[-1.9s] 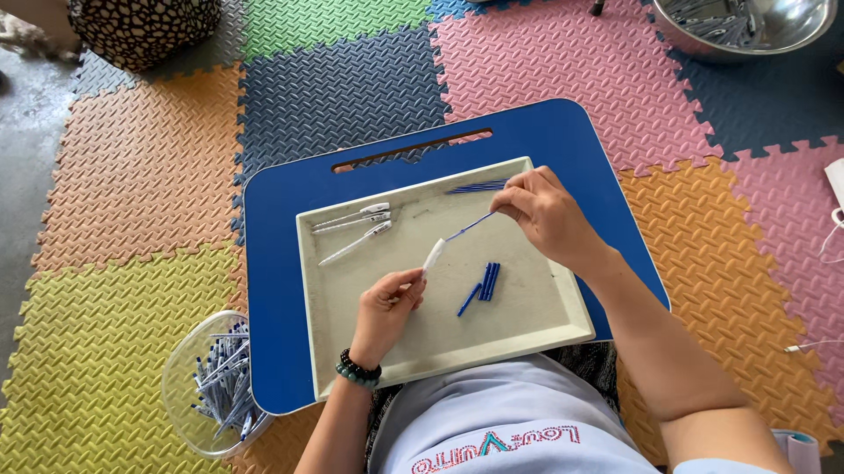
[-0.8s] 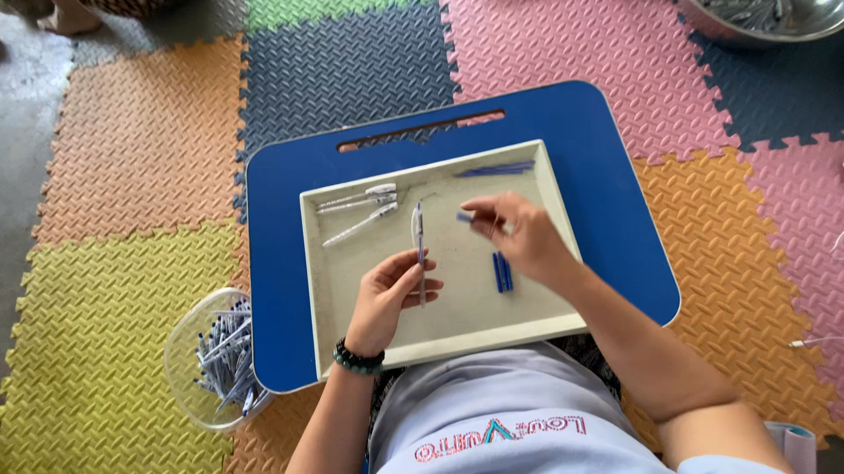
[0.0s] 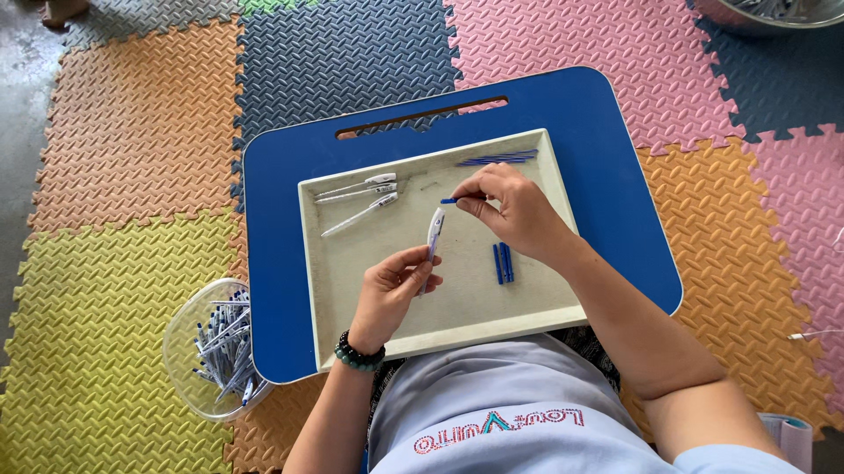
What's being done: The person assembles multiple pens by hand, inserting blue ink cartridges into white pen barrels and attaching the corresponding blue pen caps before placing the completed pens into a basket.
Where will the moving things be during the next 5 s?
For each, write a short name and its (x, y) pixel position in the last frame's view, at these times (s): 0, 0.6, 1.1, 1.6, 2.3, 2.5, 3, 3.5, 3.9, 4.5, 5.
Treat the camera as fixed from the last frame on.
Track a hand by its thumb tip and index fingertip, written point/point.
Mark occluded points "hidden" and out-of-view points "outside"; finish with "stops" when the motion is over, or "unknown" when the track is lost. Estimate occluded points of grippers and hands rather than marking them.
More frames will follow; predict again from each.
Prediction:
white pen barrel: (431, 248) (436, 250) (437, 248) (433, 246) (367, 241) (225, 279) hidden hidden hidden hidden hidden
white pen barrel: (361, 213) (361, 213) (361, 213) (361, 213) (361, 213) (361, 213) (357, 220) (393, 208) (429, 236) (436, 235) (438, 239)
left hand: (429, 265)/(431, 250) (431, 270)/(433, 253) (430, 272)/(433, 254) (424, 270)/(427, 251) (354, 270)/(359, 251) (231, 305)/(227, 288) (339, 233)/(345, 222) (398, 235)/(394, 208) (433, 258)/(429, 232) (436, 263)/(433, 235) (438, 265)/(436, 239)
right hand: (457, 202)/(456, 198) (467, 207)/(461, 208) (466, 193)/(463, 186) (455, 203)/(452, 210) (441, 191)/(435, 188) (436, 181)/(434, 177) (438, 204)/(440, 200) (452, 196)/(451, 187) (435, 187)/(440, 179) (442, 196)/(447, 189) (445, 198)/(450, 192)

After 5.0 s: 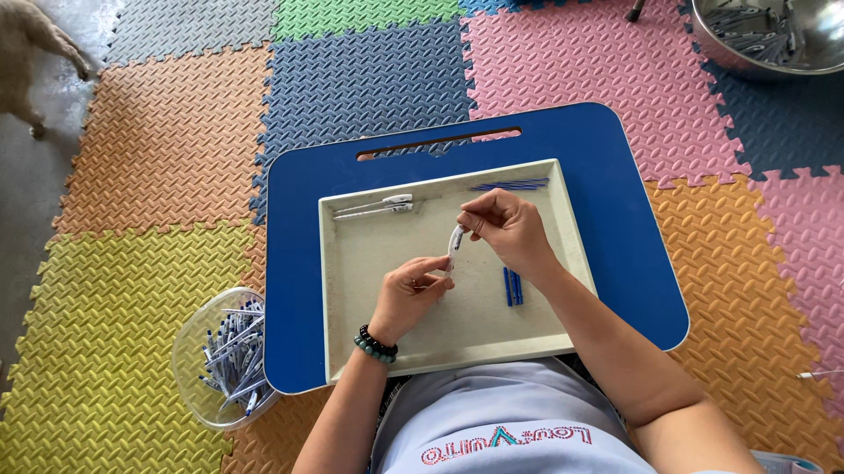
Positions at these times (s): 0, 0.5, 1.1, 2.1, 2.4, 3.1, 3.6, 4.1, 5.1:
white pen barrel: (451, 257) (445, 251) (444, 251) (454, 257) (454, 255) (443, 251) (455, 258) (436, 248) (452, 259)
thin blue ink refill: (504, 188) (504, 188) (507, 191) (475, 220) (452, 234) (496, 223) (493, 199) hidden hidden
blue pen cap: (508, 286) (508, 286) (508, 286) (508, 286) (508, 286) (508, 286) (508, 286) (510, 286) (475, 228)
left hand: (450, 283)/(449, 257) (446, 278)/(444, 253) (445, 276)/(440, 250) (451, 282)/(449, 257) (451, 280)/(448, 254) (443, 272)/(439, 249) (448, 281)/(449, 257) (440, 270)/(434, 244) (448, 281)/(448, 256)
right hand: (461, 218)/(465, 212) (505, 198)/(503, 193) (527, 193)/(531, 191) (467, 225)/(468, 223) (461, 224)/(458, 223) (507, 216)/(502, 214) (500, 186)/(488, 190) (518, 300)/(510, 286) (478, 230)/(473, 227)

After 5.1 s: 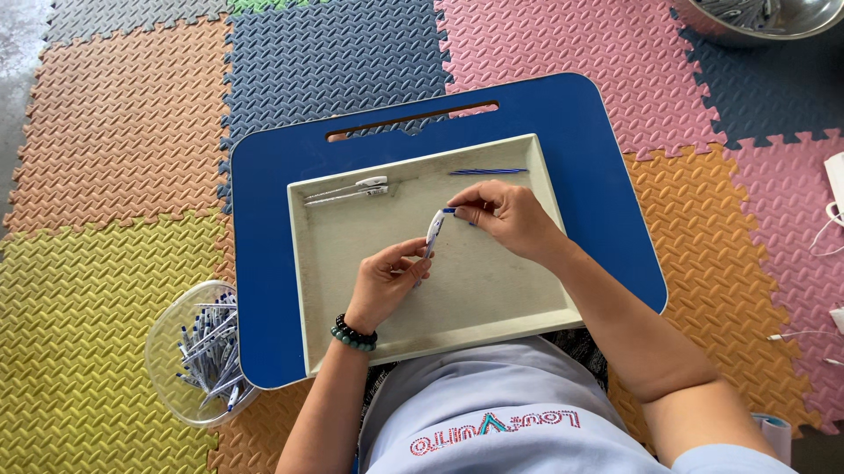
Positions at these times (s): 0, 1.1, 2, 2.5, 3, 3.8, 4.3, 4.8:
white pen barrel: (430, 242) (423, 219) (392, 206) (353, 218) hidden hidden hidden hidden
white pen barrel: (347, 196) (347, 196) (347, 196) (347, 196) (347, 196) (397, 233) (416, 243) (414, 258)
blue pen cap: (452, 209) (448, 176) hidden hidden hidden hidden hidden hidden
left hand: (428, 265)/(426, 239) (417, 241)/(419, 219) (386, 236)/(384, 218) (346, 244)/(344, 221) (212, 282)/(201, 269) (393, 235)/(394, 227) (411, 251)/(409, 241) (411, 264)/(410, 253)
right hand: (456, 211)/(450, 208) (454, 160)/(451, 153) (408, 165)/(413, 180) (392, 164)/(379, 160) (410, 184)/(413, 180) (428, 203)/(430, 196) (430, 211)/(431, 205) (425, 231)/(427, 223)

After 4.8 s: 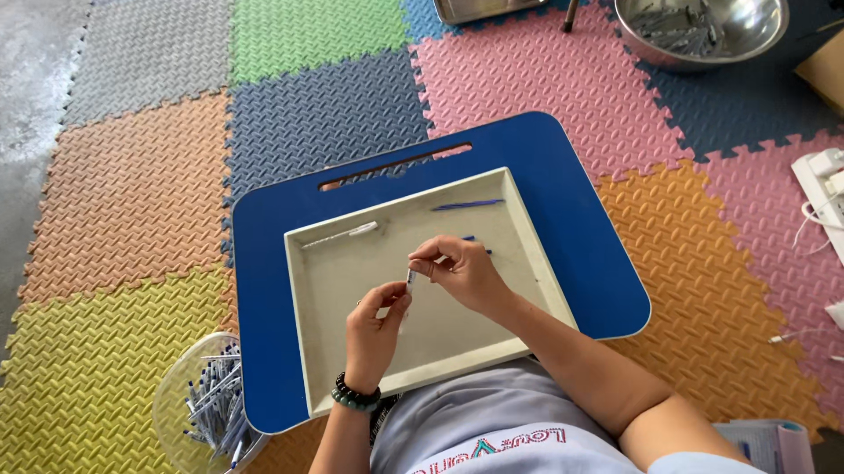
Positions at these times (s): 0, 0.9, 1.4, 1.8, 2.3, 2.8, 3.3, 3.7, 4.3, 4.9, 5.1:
white pen barrel: (406, 291) (394, 275) (400, 277) (407, 280) (394, 281) (403, 283) (409, 286) (403, 284) (407, 286) (401, 285) (396, 287)
thin blue ink refill: (467, 207) (468, 208) (437, 240) (429, 237) hidden hidden hidden hidden hidden hidden hidden
blue pen cap: (466, 238) (466, 238) (466, 238) (466, 238) (456, 242) (427, 251) (426, 246) (425, 228) (425, 246) (415, 257) (411, 260)
left hand: (404, 296)/(403, 286) (397, 282)/(392, 267) (404, 287)/(400, 270) (410, 291)/(408, 275) (398, 286)/(396, 273) (406, 291)/(404, 276) (411, 295)/(408, 280) (407, 292)/(405, 278) (410, 292)/(407, 278) (403, 294)/(401, 281) (397, 295)/(394, 283)
right hand: (412, 263)/(413, 256) (479, 208)/(485, 205) (452, 232)/(452, 230) (437, 227)/(427, 228) (463, 241)/(464, 238) (437, 244)/(437, 246) (426, 245)/(427, 233) (428, 238)/(425, 233) (421, 245)/(426, 232) (418, 249)/(417, 246) (415, 252)/(412, 254)

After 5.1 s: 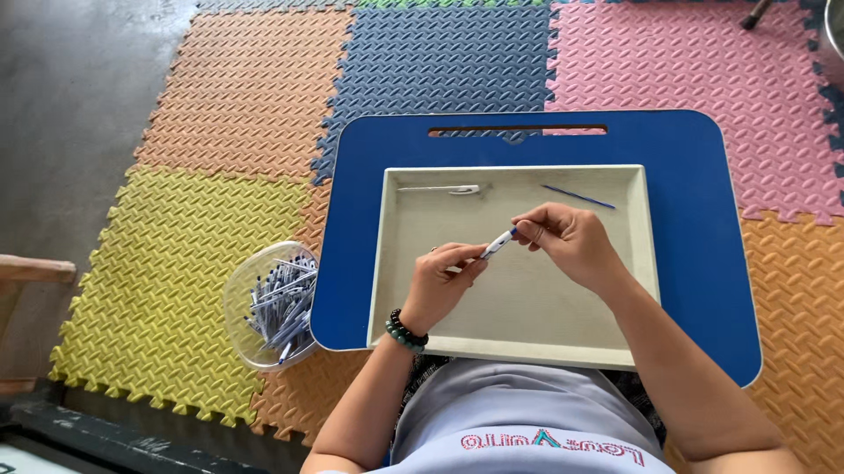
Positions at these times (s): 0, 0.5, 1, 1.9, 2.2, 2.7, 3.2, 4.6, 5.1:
white pen barrel: (487, 254) (485, 257) (482, 261) (482, 260) (467, 255) hidden hidden hidden hidden
white pen barrel: (439, 188) (439, 188) (439, 188) (439, 188) (439, 188) (439, 188) (437, 190) (492, 238) (494, 232)
left hand: (484, 263)/(486, 249) (481, 264)/(485, 252) (481, 271)/(484, 257) (480, 272)/(479, 257) (458, 265)/(457, 250) (273, 282)/(264, 273) (429, 197)/(435, 186) (480, 247)/(490, 237) (480, 248)/(490, 239)
right hand: (521, 225)/(516, 226) (514, 231)/(510, 234) (510, 233)/(506, 237) (507, 220)/(524, 247) (497, 213)/(508, 239) (486, 194)/(485, 190) (514, 202)/(520, 198) (569, 196)/(566, 191) (578, 206)/(580, 208)

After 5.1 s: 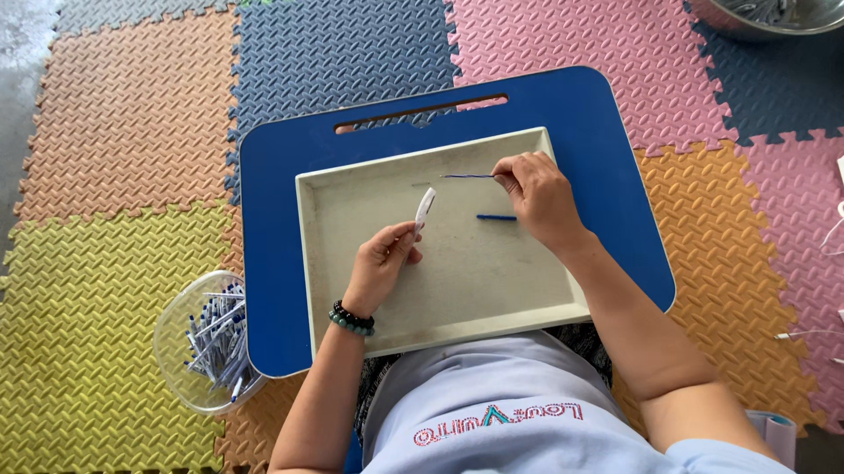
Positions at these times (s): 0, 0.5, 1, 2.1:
white pen barrel: (418, 220) (424, 230) (421, 232) (431, 240)
blue pen cap: (496, 217) (496, 217) (496, 217) (462, 195)
left hand: (409, 239)/(417, 228) (413, 243)/(423, 233) (410, 244)/(420, 234) (420, 253)/(429, 243)
right hand: (492, 177)/(495, 179) (497, 177)/(495, 176) (462, 188)/(448, 173) (459, 195)/(466, 179)

